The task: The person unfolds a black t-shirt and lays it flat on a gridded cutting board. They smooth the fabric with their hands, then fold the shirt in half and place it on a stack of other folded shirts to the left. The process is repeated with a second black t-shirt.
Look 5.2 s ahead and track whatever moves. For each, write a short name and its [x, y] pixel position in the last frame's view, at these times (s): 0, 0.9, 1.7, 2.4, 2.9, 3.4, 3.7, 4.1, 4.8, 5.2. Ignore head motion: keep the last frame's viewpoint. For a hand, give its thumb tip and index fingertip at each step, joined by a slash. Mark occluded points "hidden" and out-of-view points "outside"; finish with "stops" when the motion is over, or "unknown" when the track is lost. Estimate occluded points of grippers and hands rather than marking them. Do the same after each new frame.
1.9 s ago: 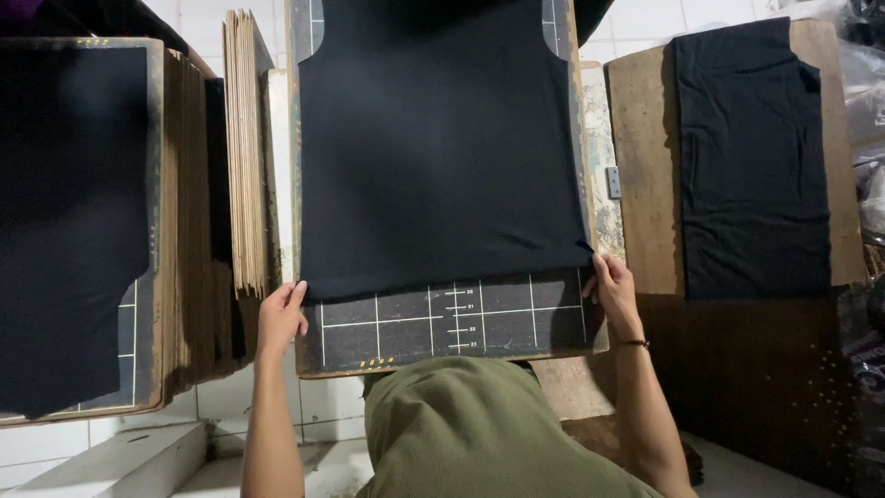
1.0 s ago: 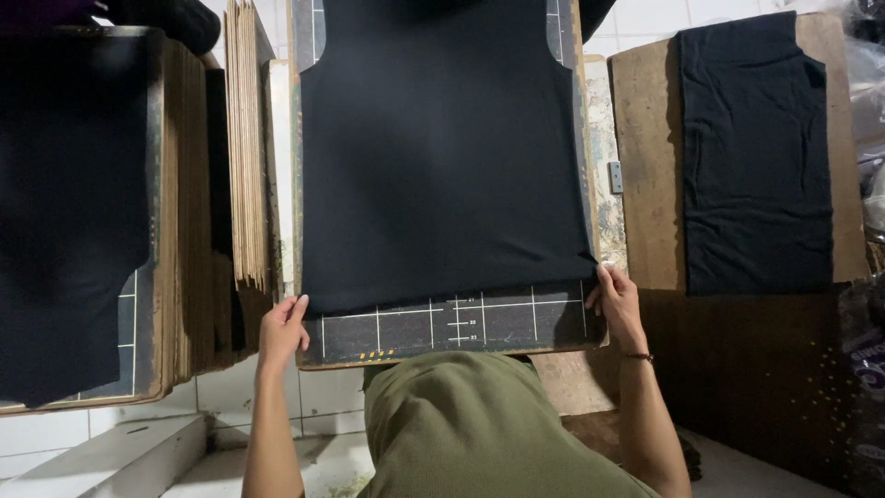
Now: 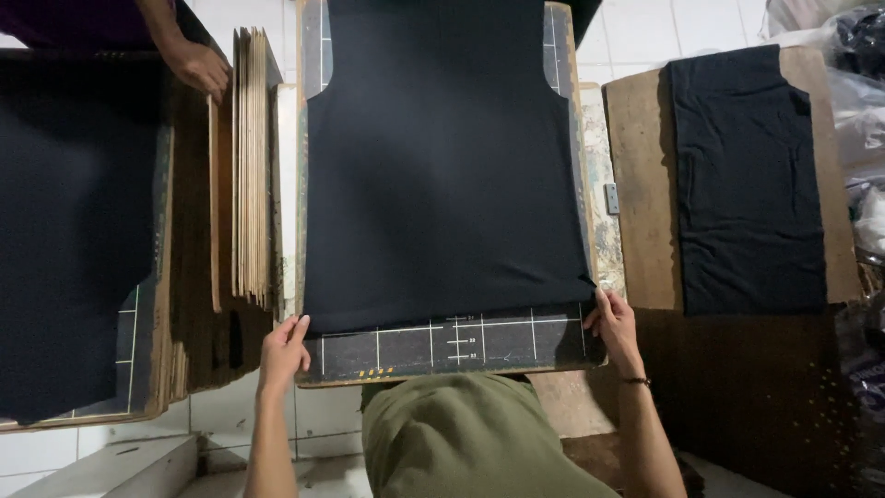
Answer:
left hand: [305, 320]/[311, 323] [307, 321]/[303, 322] [305, 326]/[308, 330] [304, 333]/[309, 339] [303, 337]/[307, 342] [304, 338]/[305, 337] [304, 340]/[302, 337] [304, 341]/[312, 348] [306, 346]/[304, 345] [320, 365]/[312, 353]
right hand: [600, 290]/[590, 297] [601, 290]/[590, 297] [600, 297]/[591, 306] [601, 305]/[591, 314] [601, 309]/[591, 317] [599, 312]/[592, 325] [599, 313]/[592, 326] [599, 314]/[589, 324] [597, 314]/[590, 326] [576, 340]/[576, 324]

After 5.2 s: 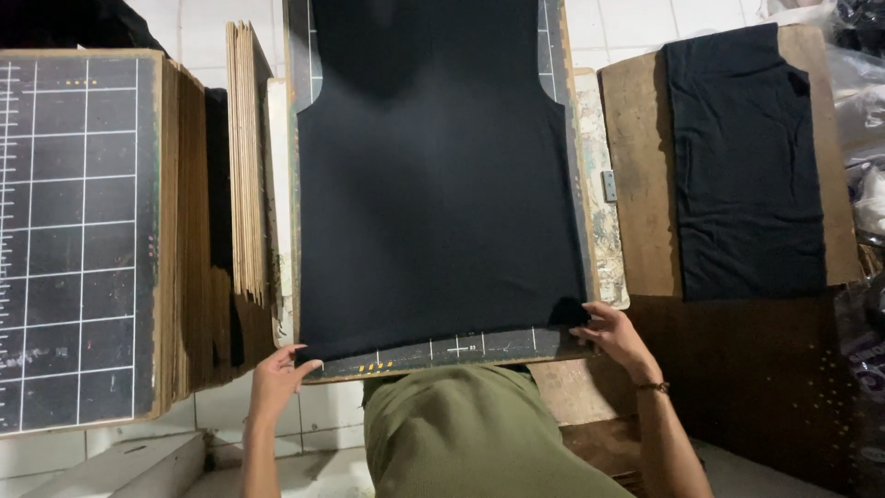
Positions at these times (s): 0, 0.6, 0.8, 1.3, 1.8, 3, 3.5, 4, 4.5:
left hand: [319, 362]/[310, 351] [311, 383]/[314, 377] [306, 392]/[314, 384] [408, 390]/[422, 362] [431, 330]/[416, 295] [572, 204]/[577, 178] [573, 192]/[571, 155] [566, 148]/[576, 127] [564, 129]/[570, 106]
right hand: [574, 331]/[574, 315] [585, 346]/[577, 334] [584, 359]/[579, 353] [495, 379]/[472, 356] [451, 322]/[438, 291] [584, 176]/[584, 177] [578, 163]/[576, 167] [578, 147]/[577, 141] [563, 139]/[569, 144]

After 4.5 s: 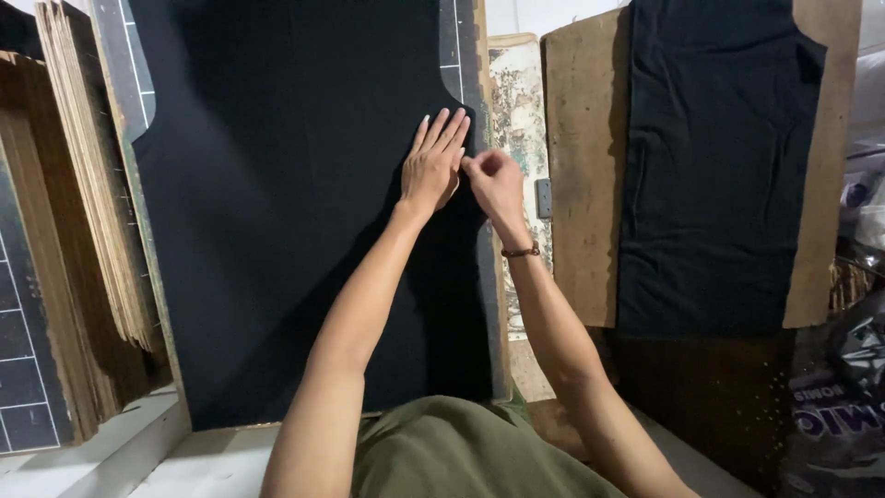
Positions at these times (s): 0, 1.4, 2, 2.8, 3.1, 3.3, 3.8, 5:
left hand: [464, 148]/[471, 118] [464, 145]/[465, 114] [468, 180]/[472, 149] [473, 268]/[477, 239] [479, 305]/[481, 278] [483, 329]/[486, 302] [508, 396]/[512, 372] [460, 140]/[464, 103]
right hand: [463, 162]/[473, 164] [493, 148]/[495, 134] [495, 192]/[500, 171] [492, 293]/[501, 276] [503, 327]/[510, 313] [504, 353]/[511, 338] [510, 408]/[519, 394] [472, 115]/[475, 114]

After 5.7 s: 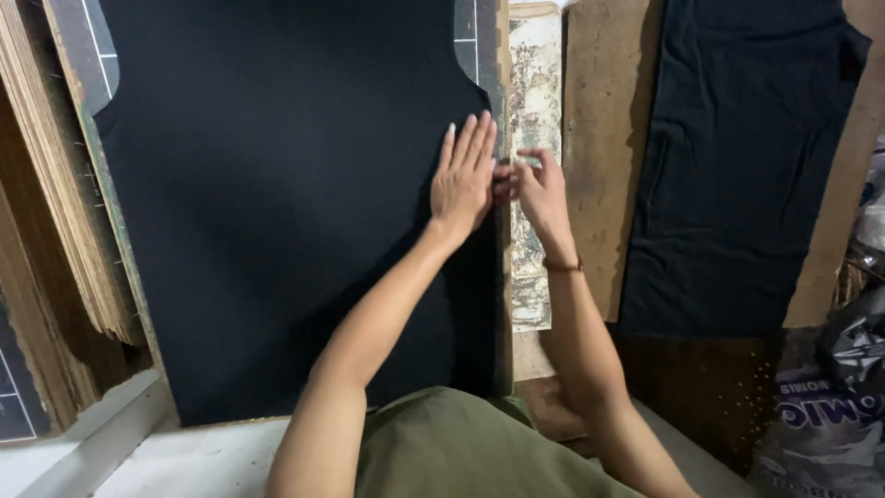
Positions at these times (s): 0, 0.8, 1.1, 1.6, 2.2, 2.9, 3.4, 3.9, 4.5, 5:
left hand: [495, 158]/[496, 121] [257, 351]/[207, 342] [246, 443]/[219, 430] [147, 333]/[136, 331] [124, 211]/[113, 222] [94, 185]/[62, 175] [153, 369]/[123, 350] [183, 449]/[150, 434] [269, 402]/[254, 375] [325, 447]/[320, 434]
right hand: [518, 160]/[517, 149] [435, 273]/[449, 239] [481, 275]/[495, 254] [234, 332]/[227, 298] [152, 224]/[127, 176] [88, 170]/[61, 126] [149, 385]/[125, 341] [230, 386]/[200, 356] [285, 439]/[275, 416] [335, 439]/[333, 420]

